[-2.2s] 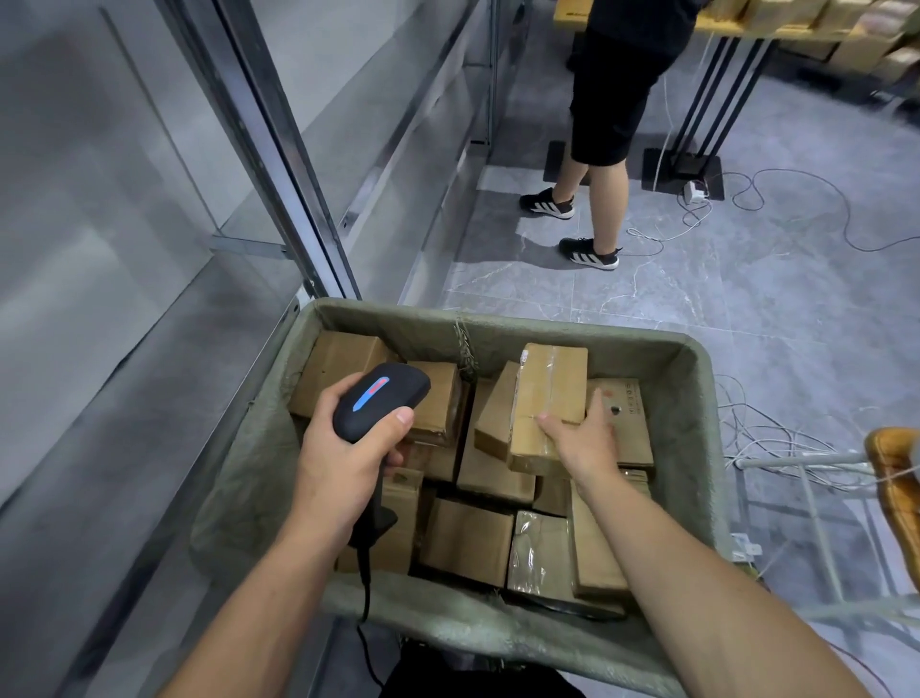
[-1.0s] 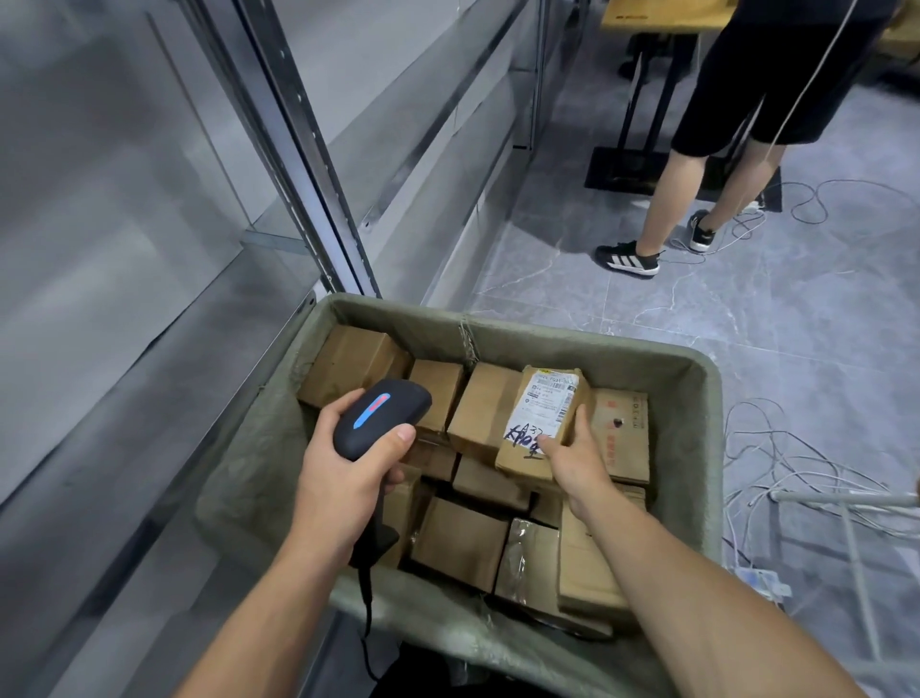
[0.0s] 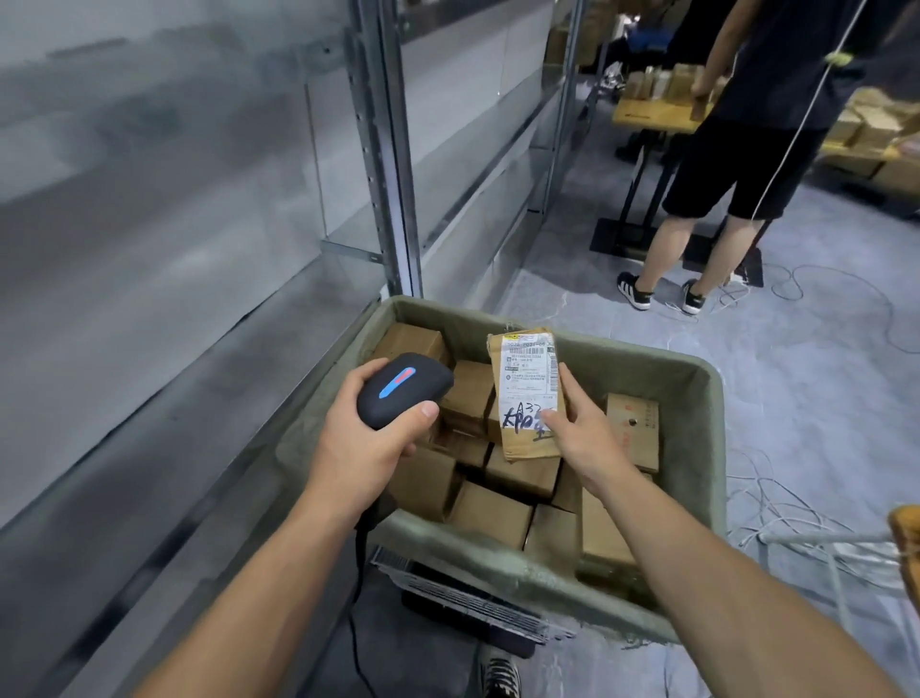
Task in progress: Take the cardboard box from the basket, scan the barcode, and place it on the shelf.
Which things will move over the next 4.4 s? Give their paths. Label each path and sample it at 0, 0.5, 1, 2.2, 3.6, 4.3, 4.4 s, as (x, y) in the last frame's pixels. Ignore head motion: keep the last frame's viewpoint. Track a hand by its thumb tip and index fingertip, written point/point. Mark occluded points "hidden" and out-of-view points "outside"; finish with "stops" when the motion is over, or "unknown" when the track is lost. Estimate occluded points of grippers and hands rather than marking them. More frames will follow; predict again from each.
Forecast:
black handheld barcode scanner: (402, 390) (293, 441) (244, 466) hidden hidden hidden hidden
narrow cardboard box with handwritten label and yellow strip: (526, 393) (476, 370) (463, 347) outside outside outside outside
left hand: (432, 410)/(401, 365) (322, 457)/(308, 408) (276, 492)/(264, 423) unknown
right hand: (541, 413)/(558, 362) (488, 408)/(507, 340) (477, 387)/(503, 318) (93, 24)/outside outside outside outside

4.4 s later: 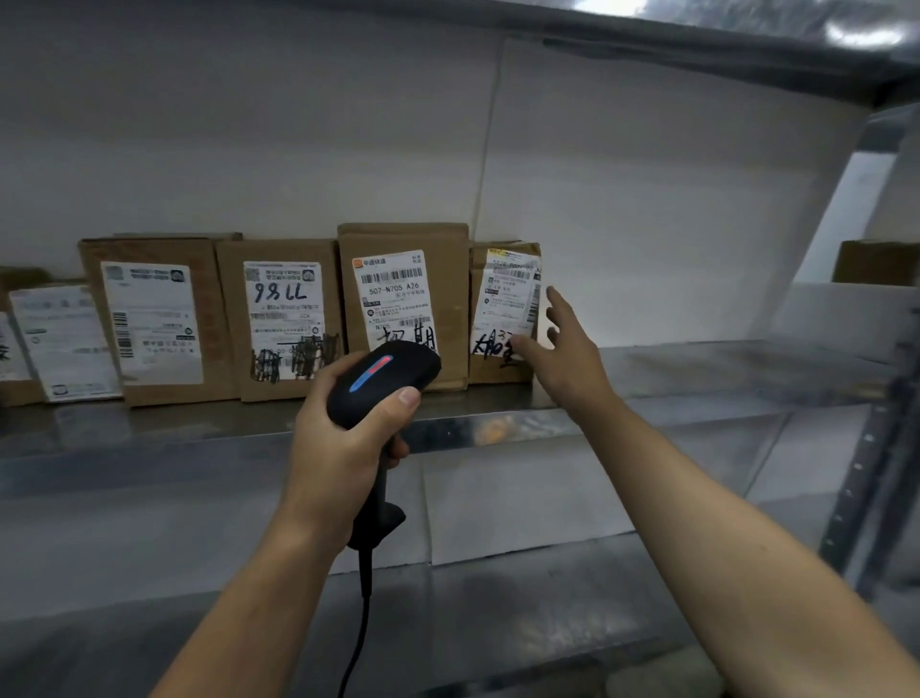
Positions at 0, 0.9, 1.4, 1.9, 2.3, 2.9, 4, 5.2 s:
black handheld barcode scanner: (381, 383) (667, 609) (761, 679) outside outside outside outside outside
left hand: (412, 395)/(381, 355) (704, 654)/(669, 580) outside/(756, 647) outside outside outside outside outside
right hand: (513, 337)/(551, 288) outside/(891, 682) outside outside outside outside outside outside

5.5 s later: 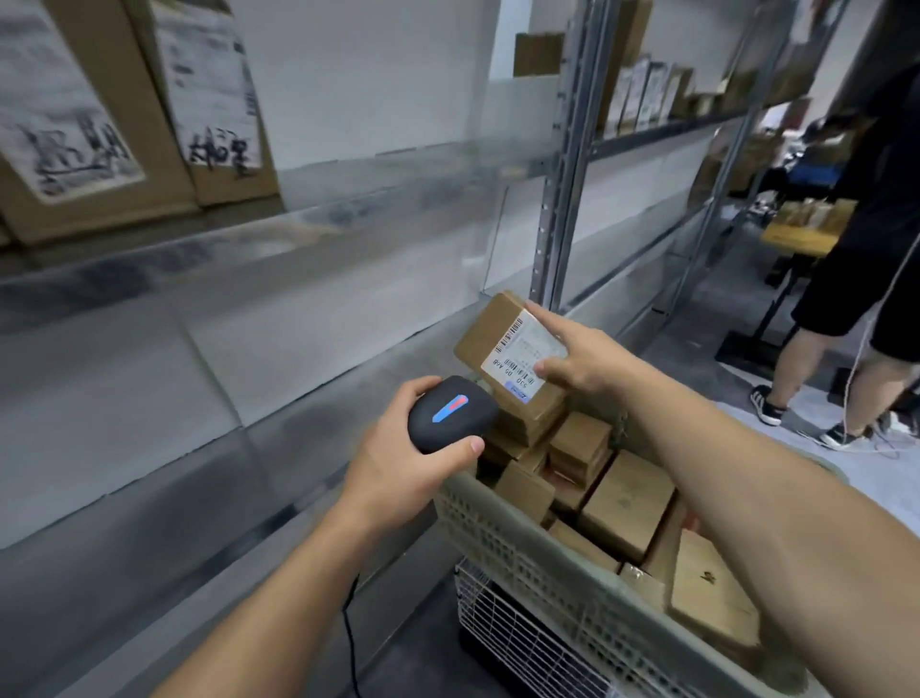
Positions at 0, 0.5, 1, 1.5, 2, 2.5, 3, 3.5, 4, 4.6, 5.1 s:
black handheld barcode scanner: (451, 414) (405, 418) (362, 372) (257, 258) (186, 168) (211, 141) (210, 144) (191, 151) (272, 210) (457, 352) (549, 378)
small cardboard box with white and blue label: (515, 354) (494, 326) (483, 290) (451, 164) (360, 108) (314, 113) (299, 114) (301, 113) (298, 114) (298, 114) hidden
left hand: (481, 447)/(451, 386) (439, 457)/(403, 378) (398, 402)/(358, 334) (303, 279)/(257, 221) (244, 177)/(175, 138) (265, 147)/(194, 115) (253, 155)/(191, 118) (241, 160)/(174, 128) (311, 224)/(265, 182) (482, 370)/(456, 327) (570, 396)/(546, 361)
right hand: (537, 366)/(528, 297) (517, 335)/(499, 263) (500, 309)/(510, 229) (465, 204)/(500, 126) (372, 151)/(393, 78) (316, 145)/(325, 55) (291, 139)/(307, 73) (296, 135)/(323, 73) (392, 171)/(404, 140) (578, 369)/(594, 344) (640, 449)/(658, 433)

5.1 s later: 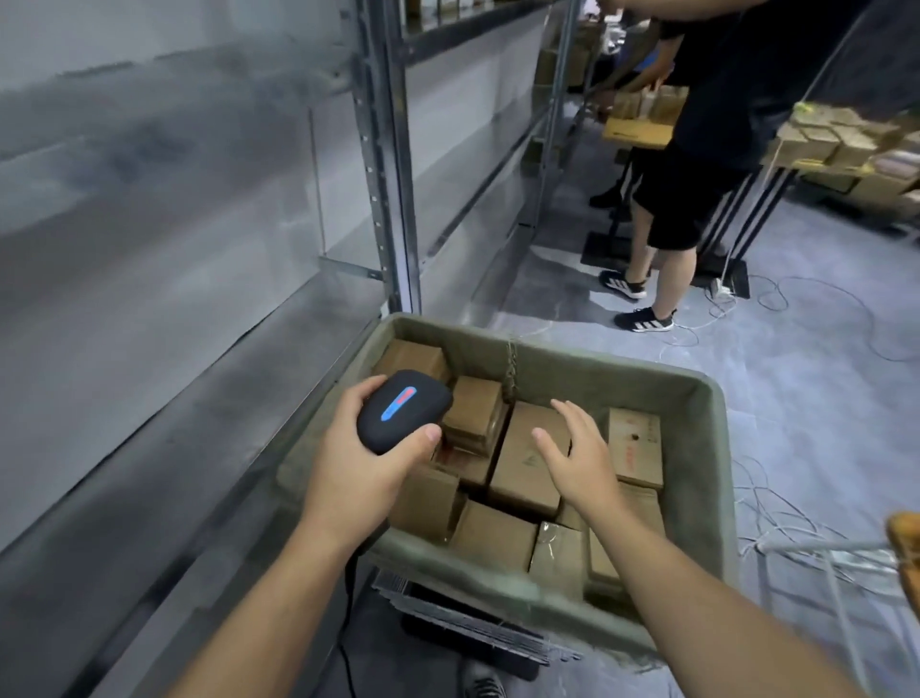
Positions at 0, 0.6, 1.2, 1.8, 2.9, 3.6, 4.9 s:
black handheld barcode scanner: (404, 410) (530, 361) (501, 370) (450, 377) (419, 382) (440, 383) (236, 559)
small cardboard box with red print and torn label: (635, 446) (635, 446) (633, 434) (547, 416) (534, 428) (529, 443) (386, 403)
left hand: (435, 434)/(397, 382) (552, 377)/(526, 345) (523, 382)/(500, 357) (476, 387)/(445, 358) (440, 388)/(412, 367) (464, 390)/(433, 367) (296, 591)/(227, 505)
right hand: (535, 432)/(550, 404) (606, 432)/(634, 416) (602, 454)/(623, 427) (543, 436)/(565, 407) (503, 449)/(529, 410) (524, 450)/(549, 423) (399, 412)/(390, 326)

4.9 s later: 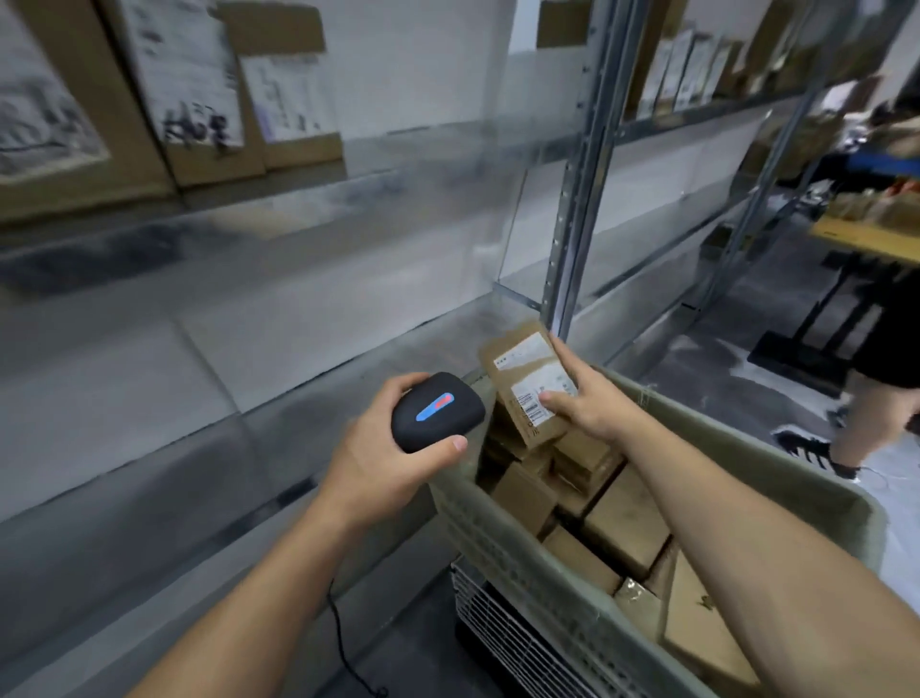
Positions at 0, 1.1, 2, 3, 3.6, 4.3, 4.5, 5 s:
black handheld barcode scanner: (436, 413) (336, 396) (227, 163) (285, 124) (261, 118) (409, 229) (475, 296) (551, 383)
small cardboard box with red print and torn label: (530, 383) (477, 284) (435, 72) (390, 69) (374, 76) stops
left hand: (462, 447)/(439, 383) (375, 443)/(337, 353) (271, 176)/(222, 124) (322, 135)/(271, 94) (307, 132)/(246, 89) (440, 247)/(406, 206) (497, 315)/(473, 273) (574, 403)/(552, 366)
right hand: (538, 395)/(550, 329) (495, 301)/(510, 213) (445, 113)/(479, 47) (383, 104)/(386, 35) (361, 109)/(372, 49) (517, 224)/(529, 205) (577, 315)/(593, 299) (637, 432)/(654, 418)

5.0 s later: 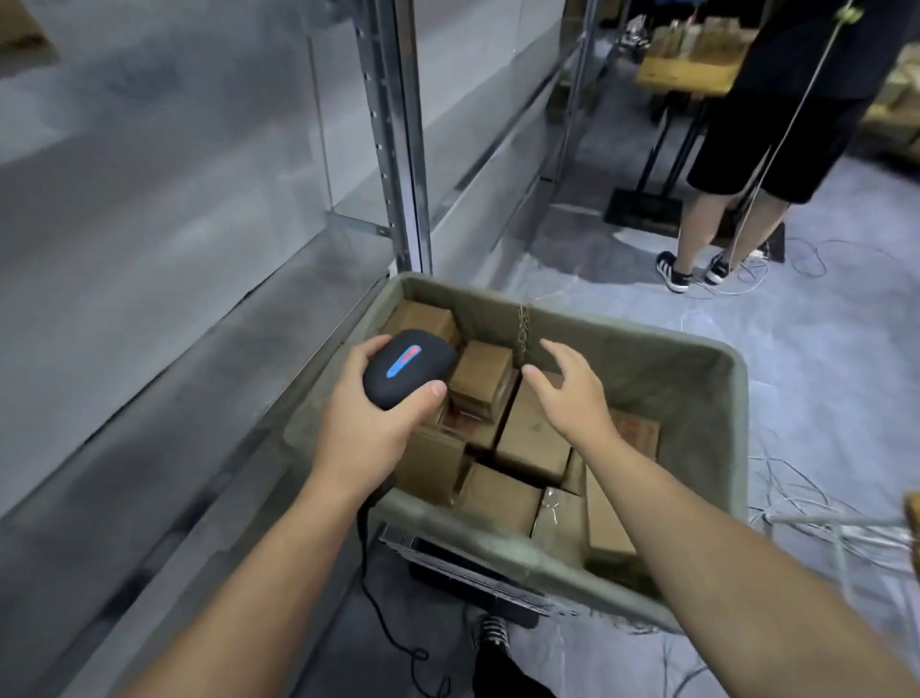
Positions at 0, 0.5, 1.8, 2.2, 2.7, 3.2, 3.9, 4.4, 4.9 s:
black handheld barcode scanner: (408, 368) (504, 352) (458, 349) (458, 352) (463, 353) (426, 345) (241, 473) (102, 586) (27, 531)
taped cardboard box with handwritten label and red logo: (609, 521) (609, 521) (553, 397) (570, 395) (575, 408) (520, 360) (337, 392) (257, 463) (217, 400)
left hand: (442, 388)/(404, 342) (530, 366)/(495, 330) (486, 355)/(449, 333) (482, 358)/(448, 334) (487, 362)/(454, 338) (459, 362)/(420, 326) (288, 520)/(250, 420) (163, 643)/(119, 523) (98, 594)/(21, 444)
right hand: (526, 369)/(540, 344) (573, 458)/(609, 431) (564, 411)/(568, 383) (538, 410)/(584, 393) (571, 426)/(603, 389) (527, 382)/(535, 334) (405, 323)/(382, 245) (376, 337)/(335, 250) (381, 301)/(371, 187)

